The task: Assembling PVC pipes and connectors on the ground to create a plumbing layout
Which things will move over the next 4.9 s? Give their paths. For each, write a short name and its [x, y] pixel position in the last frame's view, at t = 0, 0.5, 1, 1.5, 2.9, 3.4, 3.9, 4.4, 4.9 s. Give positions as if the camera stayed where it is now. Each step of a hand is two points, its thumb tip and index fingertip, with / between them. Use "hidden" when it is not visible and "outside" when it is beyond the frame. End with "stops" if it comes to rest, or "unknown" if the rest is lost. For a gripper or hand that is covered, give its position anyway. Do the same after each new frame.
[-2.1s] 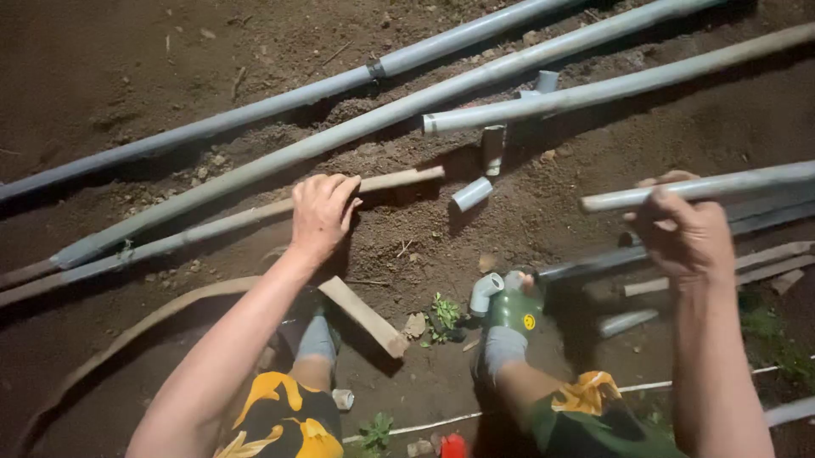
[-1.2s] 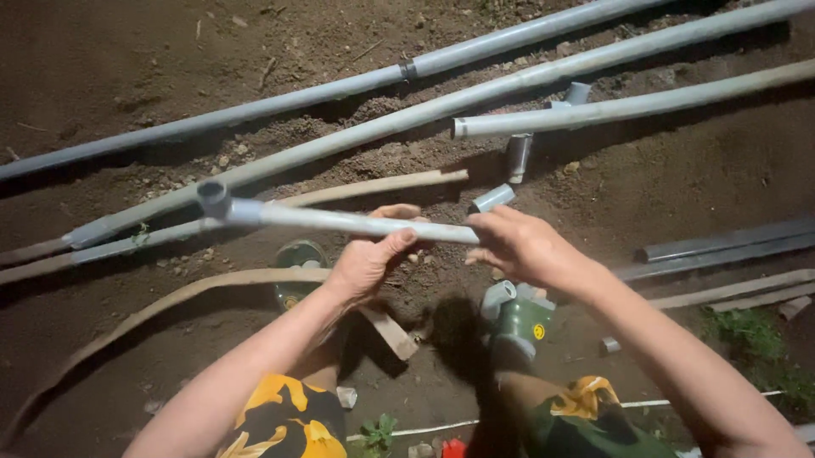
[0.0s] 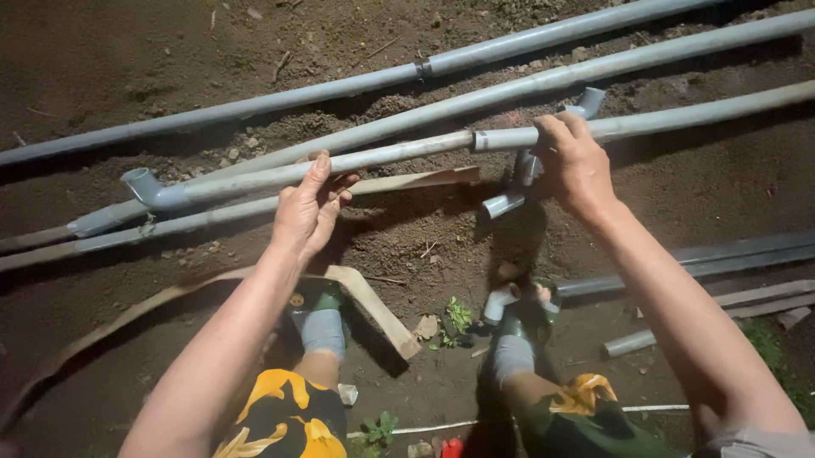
short PVC pipe with elbow: [303, 172] [312, 173] [356, 164] [380, 169] [382, 178] [388, 181] [383, 185] [389, 196] [389, 207]
long gray PVC pipe with muddy end: [662, 120] [662, 122] [670, 121] [648, 130] [636, 137] [640, 137] [631, 140] [636, 147] [634, 149]
left hand: [328, 159]/[333, 158] [332, 163]/[333, 162] [385, 157]/[378, 149] [361, 154]/[371, 160] [378, 184]/[358, 163] [389, 184]/[369, 168] [385, 192]/[366, 172] [391, 210]/[374, 188] [394, 219]/[380, 194]
right hand: [536, 151]/[535, 120] [536, 156]/[535, 127] [532, 158]/[531, 130] [516, 170]/[511, 140] [498, 172]/[494, 147] [492, 170]/[487, 152] [513, 181]/[520, 147] [655, 117]/[654, 145] [652, 128]/[651, 140]

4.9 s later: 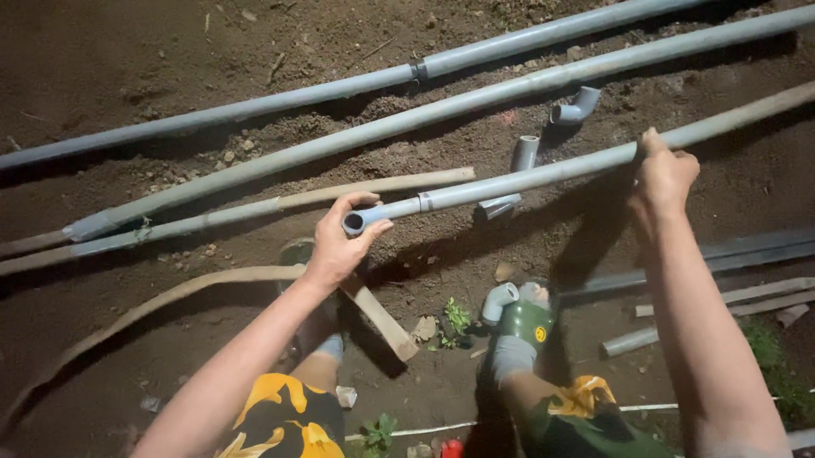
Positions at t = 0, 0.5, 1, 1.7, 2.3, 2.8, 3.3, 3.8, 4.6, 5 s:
short PVC pipe with elbow: [385, 212] [375, 201] [380, 201] [382, 208] [363, 188] [303, 183] [280, 180] [309, 178] [315, 181] [320, 185]
long gray PVC pipe with muddy end: [630, 151] [613, 149] [616, 151] [646, 149] [643, 136] [632, 114] [607, 118] [581, 134] stops
left hand: [389, 224]/[375, 199] [379, 212]/[365, 191] [376, 214]/[366, 197] [385, 220]/[373, 200] [365, 196]/[349, 178] [306, 186]/[293, 176] [285, 173]/[268, 162] [301, 172]/[294, 161] [311, 177]/[303, 166] [319, 181]/[309, 167]
right hand: [647, 131]/[646, 143] [389, 447]/[330, 418] [308, 436]/[322, 448] [646, 128]/[656, 150] [637, 119]/[644, 135] [584, 97]/[598, 109] [561, 106]/[577, 125] [577, 122]/[579, 110] [583, 118]/[586, 108] [589, 114]/[594, 111]

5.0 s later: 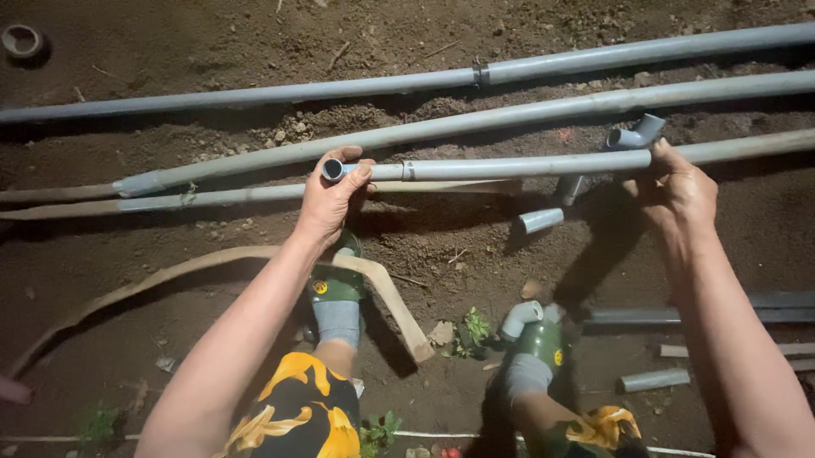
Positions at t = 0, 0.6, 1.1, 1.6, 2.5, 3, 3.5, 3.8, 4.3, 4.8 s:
short PVC pipe with elbow: [368, 172] [369, 171] [370, 173] [370, 174] [407, 193] [393, 183] [405, 203] [427, 218] [461, 214] [814, 182]
long gray PVC pipe with muddy end: [643, 159] [648, 158] [652, 160] [651, 155] hidden hidden [785, 167] [539, 157] [430, 180] [362, 188]
left hand: [368, 168]/[359, 153] [368, 169]/[360, 155] [370, 167]/[362, 155] [369, 166]/[361, 163] [372, 174]/[363, 188] [270, 158]/[255, 157] [291, 161]/[285, 166] [332, 174]/[324, 177] [383, 182]/[370, 156] [378, 210]/[384, 178]
right hand: [650, 139]/[655, 136] [648, 138]/[657, 142] [652, 141]/[658, 147] [661, 137]/[671, 146] unknown

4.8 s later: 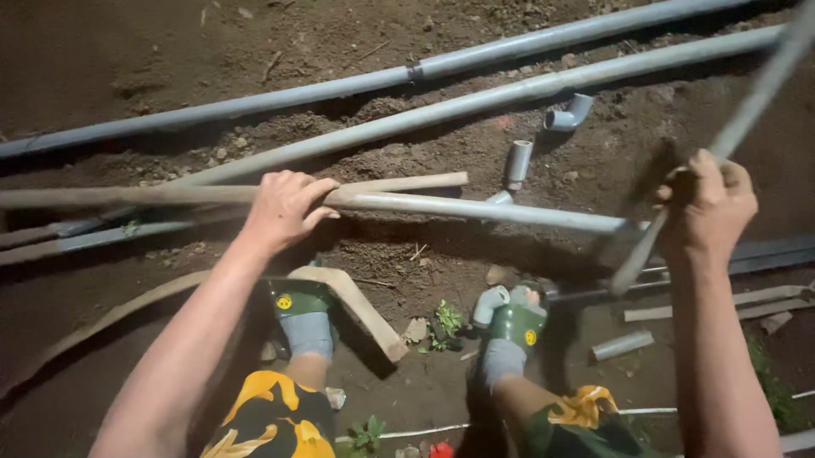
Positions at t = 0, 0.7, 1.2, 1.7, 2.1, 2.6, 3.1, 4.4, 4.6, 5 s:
short PVC pipe with elbow: [726, 142] [811, 197] [792, 197] [799, 168] [770, 150] [711, 151] [660, 133] [545, 181] stops
long gray PVC pipe with muddy end: [312, 196] [348, 226] [357, 234] [360, 235] [359, 224] [325, 218] [282, 233] [381, 221] stops
left hand: [332, 215]/[334, 183] [250, 260]/[251, 233] [248, 269]/[250, 241] [256, 268]/[257, 239] [238, 265]/[239, 238] [223, 259]/[216, 230] [211, 269]/[204, 241] [290, 281]/[296, 254] stops
right hand: [703, 155]/[700, 169] outside [793, 177]/[783, 185] [733, 157]/[723, 171] [780, 136]/[750, 146] [670, 153]/[666, 161] [602, 138]/[608, 146] [677, 300]/[682, 311] [680, 310]/[695, 326] [679, 303]/[687, 315]

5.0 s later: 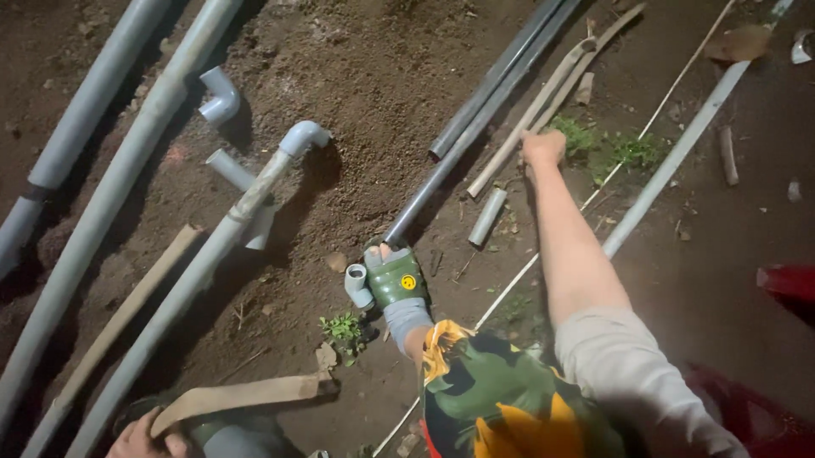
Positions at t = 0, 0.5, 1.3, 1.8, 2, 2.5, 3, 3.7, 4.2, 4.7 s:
short PVC pipe with elbow: [275, 169] [275, 169] [284, 196] [301, 176] [314, 134] [341, 128] [372, 54] [405, 139] [412, 188] [396, 184]
long gray PVC pipe with muddy end: [143, 350] [143, 350] outside outside outside outside outside outside outside outside
thin muddy pipe piece: [583, 64] [531, 62] [146, 146] [153, 127] [255, 40] [351, 21] [465, 57] [536, 79] [492, 113] [492, 113]
left hand: [175, 433]/[165, 405] [155, 388]/[104, 378] [178, 407]/[148, 389] [189, 410]/[172, 394] [153, 424]/[130, 420] [158, 426]/[135, 422] [155, 426]/[132, 411] [151, 431]/[133, 419] [134, 435]/[126, 424] [140, 424]/[132, 412]
right hand: [520, 133]/[531, 138] [491, 123]/[504, 117] [280, 221]/[260, 172] [312, 180]/[282, 145] [347, 100]/[327, 58] [382, 39]/[384, 8] outside [525, 110]/[552, 116] [466, 107]/[480, 85] [457, 108]/[492, 107]

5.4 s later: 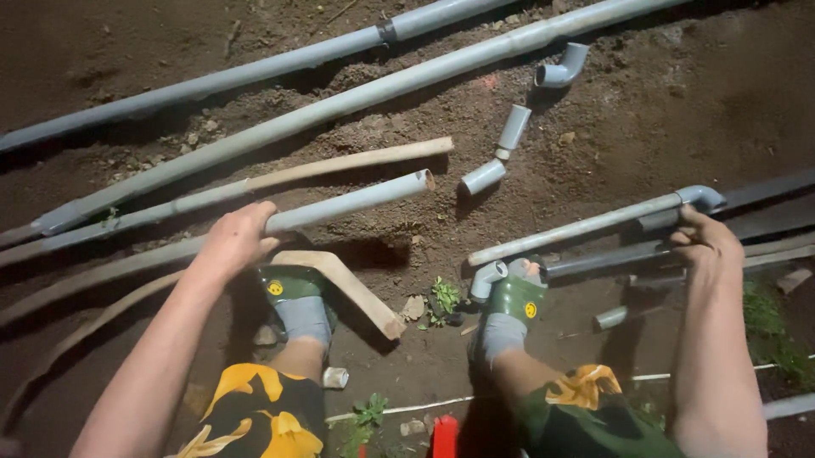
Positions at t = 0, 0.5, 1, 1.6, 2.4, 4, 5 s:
long gray PVC pipe with muddy end: [197, 247] [208, 249] [208, 257] [199, 254] [187, 266] [165, 275] [147, 300]
dark gray PVC pipe: [758, 191] [715, 172] [616, 138] [601, 137] [597, 152] [490, 145] hidden
left hand: [275, 243]/[273, 222] [298, 244]/[285, 227] [299, 250]/[291, 234] [293, 249]/[282, 226] [331, 248]/[321, 223] [259, 249]/[245, 237] [116, 304]/[138, 293]
right hand: [681, 206]/[693, 220] [667, 191]/[671, 178] [505, 174]/[517, 152] [492, 178]/[503, 154] [473, 208]/[486, 179] [535, 184]/[526, 123] [445, 227]/[425, 214]

